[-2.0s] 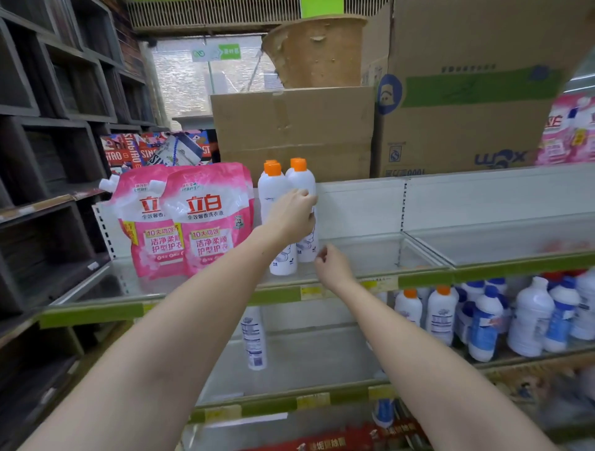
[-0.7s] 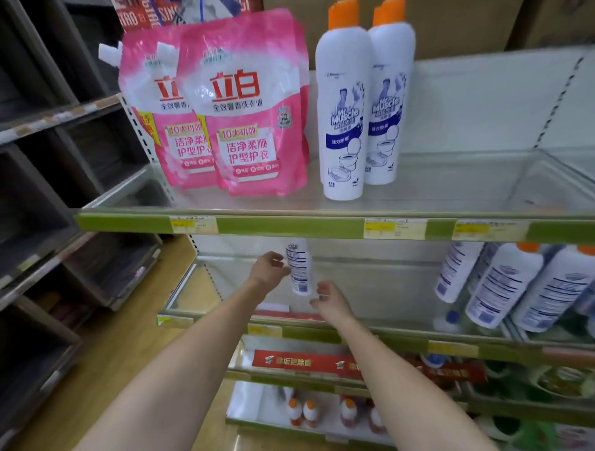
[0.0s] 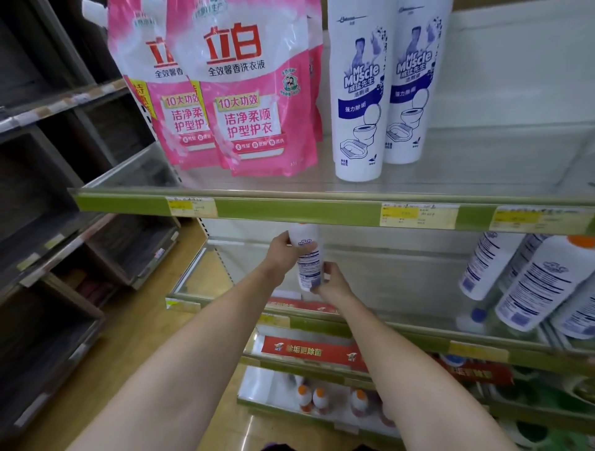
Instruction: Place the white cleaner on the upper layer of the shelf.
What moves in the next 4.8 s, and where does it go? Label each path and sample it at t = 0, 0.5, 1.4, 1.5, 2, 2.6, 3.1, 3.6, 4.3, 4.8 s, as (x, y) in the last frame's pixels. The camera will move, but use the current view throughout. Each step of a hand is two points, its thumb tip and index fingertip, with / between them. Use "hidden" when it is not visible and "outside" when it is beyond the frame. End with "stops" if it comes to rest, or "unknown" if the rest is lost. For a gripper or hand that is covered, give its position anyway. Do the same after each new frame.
white cleaner bottle with orange cap: (308, 255) (299, 274) (327, 373) (333, 376) (441, 397) (462, 384) (522, 407) (547, 410) (486, 236) (473, 45)
left hand: (315, 246)/(307, 240) (309, 257)/(298, 247) (342, 319)/(332, 318) (352, 320)/(339, 319) (458, 334)/(413, 318) (547, 348)/(419, 326) outside/(518, 324) outside/(559, 321) outside/(556, 137) outside
right hand: (307, 288)/(320, 267) (291, 313)/(307, 293) (300, 440)/(309, 401) outside/(314, 404) outside/(427, 434) outside/(523, 426) outside/(501, 426) outside (436, 336)/(445, 301) (411, 155)/(430, 135)

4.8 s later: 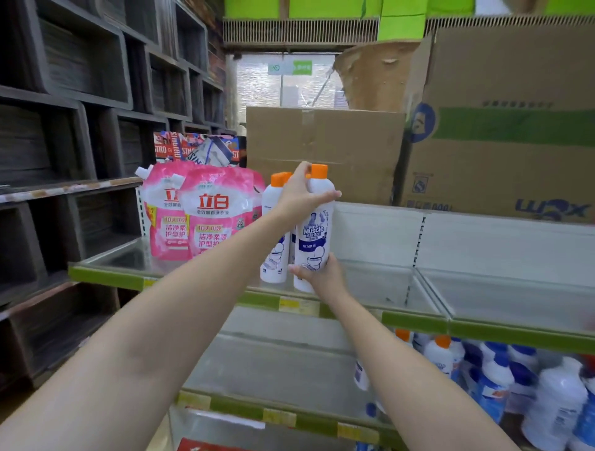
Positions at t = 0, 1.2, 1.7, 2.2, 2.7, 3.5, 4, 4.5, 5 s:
white cleaner bottle with orange cap: (313, 230) (305, 231) (304, 237) (305, 240) (304, 228) stops
white cleaner bottle with orange cap: (403, 338) (403, 338) (403, 338) (403, 338) (403, 338) (403, 338) (403, 338) (396, 372) (392, 373)
left hand: (341, 193)/(319, 178) (312, 224)/(307, 186) (295, 208)/(307, 181) (301, 220)/(309, 191) (304, 239)/(310, 235) (394, 360)/(396, 362) (388, 359)/(386, 360) (402, 372)/(385, 341) (401, 377)/(387, 343)
right hand: (287, 271)/(301, 263) (289, 276)/(309, 268) (320, 274)/(321, 272) (337, 285)/(337, 284) (316, 281)/(312, 279) (420, 361)/(419, 362) (405, 380)/(406, 378) (386, 388)/(390, 383) (385, 395)/(390, 389)

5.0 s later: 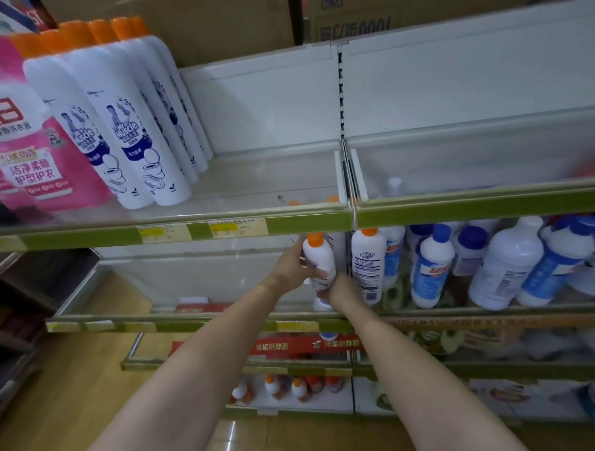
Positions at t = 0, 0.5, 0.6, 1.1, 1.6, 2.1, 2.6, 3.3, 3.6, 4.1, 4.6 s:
white cleaner bottle with orange cap: (320, 271) (293, 309) (279, 319) (198, 371) (161, 377) (118, 376) (91, 383) (89, 266) (107, 152) (189, 126) (205, 110)
left hand: (326, 275)/(314, 241) (297, 298)/(294, 267) (286, 302)/(284, 274) (211, 324)/(213, 313) (171, 309)/(184, 312) (119, 331)/(133, 323) (76, 330)/(121, 321) (26, 220)/(73, 207) (13, 54)/(50, 72) (171, 65)/(142, 3) (178, 71)/(158, 36)
right hand: (317, 292)/(325, 283) (293, 328)/(301, 313) (283, 346)/(291, 326) (196, 414)/(208, 386) (151, 414)/(165, 390) (97, 420)/(134, 391) (71, 434)/(105, 386) (70, 319)/(111, 275) (100, 214)/(131, 173) (166, 168)/(202, 152) (194, 155)/(225, 137)

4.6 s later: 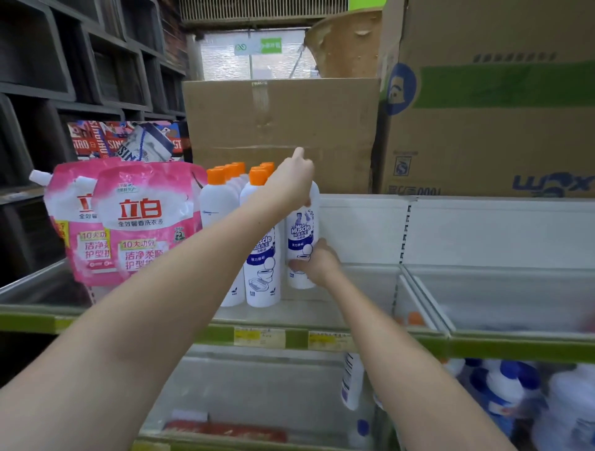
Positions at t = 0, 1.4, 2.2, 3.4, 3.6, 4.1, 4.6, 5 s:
white cleaner bottle with orange cap: (302, 229) (305, 228) (300, 215) stops
white cleaner bottle with orange cap: (352, 380) (352, 380) (352, 380) (352, 380) (352, 380) (352, 380) (348, 377) (339, 376)
left hand: (306, 204)/(298, 181) (309, 196)/(318, 166) (306, 235)/(318, 232) (314, 420)/(310, 420) (322, 411)/(320, 396) (337, 390)/(331, 378) (339, 380)/(330, 361) (344, 361)/(328, 352)
right hand: (287, 263)/(311, 251) (304, 248)/(317, 240) (322, 277)/(324, 270) (363, 439)/(363, 441) (366, 426)/(365, 426) (355, 393)/(361, 382) (350, 391)/(346, 380) (346, 407)/(338, 389)

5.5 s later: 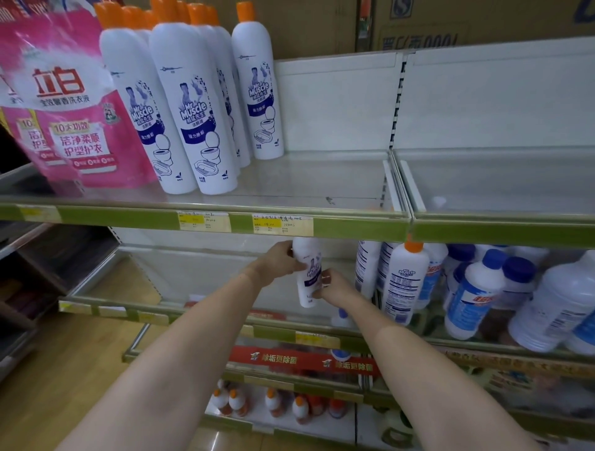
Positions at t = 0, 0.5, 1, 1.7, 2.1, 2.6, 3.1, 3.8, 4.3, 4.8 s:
white cleaner bottle with orange cap: (309, 270) (290, 282) (270, 309) (163, 390) (149, 395) (149, 399) (136, 278) (220, 88) (255, 103) (258, 92)
left hand: (305, 267)/(305, 254) (299, 280)/(292, 268) (271, 315)/(271, 296) (181, 331)/(187, 340) (173, 332)/(182, 341) (170, 331)/(189, 341) (138, 226)/(162, 230) (202, 0)/outside (258, 38)/(239, 28) (258, 70)/(220, 19)
right hand: (311, 298)/(317, 282) (285, 314)/(292, 293) (269, 329)/(286, 316) (157, 435)/(183, 405) (140, 443)/(166, 414) (142, 440)/(165, 409) (134, 331)/(167, 296) (232, 151)/(259, 129) (255, 147)/(279, 137) (260, 137)/(280, 123)

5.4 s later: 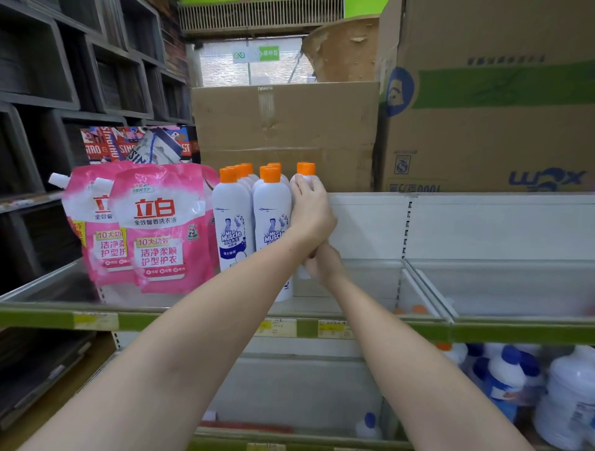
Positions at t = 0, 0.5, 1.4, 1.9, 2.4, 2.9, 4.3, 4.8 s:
white cleaner bottle with orange cap: (447, 354) (447, 354) (447, 354) (447, 354) (447, 354) (447, 354) (411, 376) (395, 391)
left hand: (318, 211)/(312, 188) (309, 206)/(315, 203) (306, 199)/(315, 178) (302, 180)/(311, 166) (302, 192)/(309, 169) (322, 222)/(328, 222) (437, 390)/(418, 373) (444, 369)/(428, 354)
right hand: (303, 257)/(309, 251) (276, 283)/(292, 278) (309, 264)/(321, 258) (292, 255)/(313, 246) (297, 254)/(320, 250) (333, 272)/(333, 272) (444, 405)/(453, 394) (434, 401)/(437, 383)

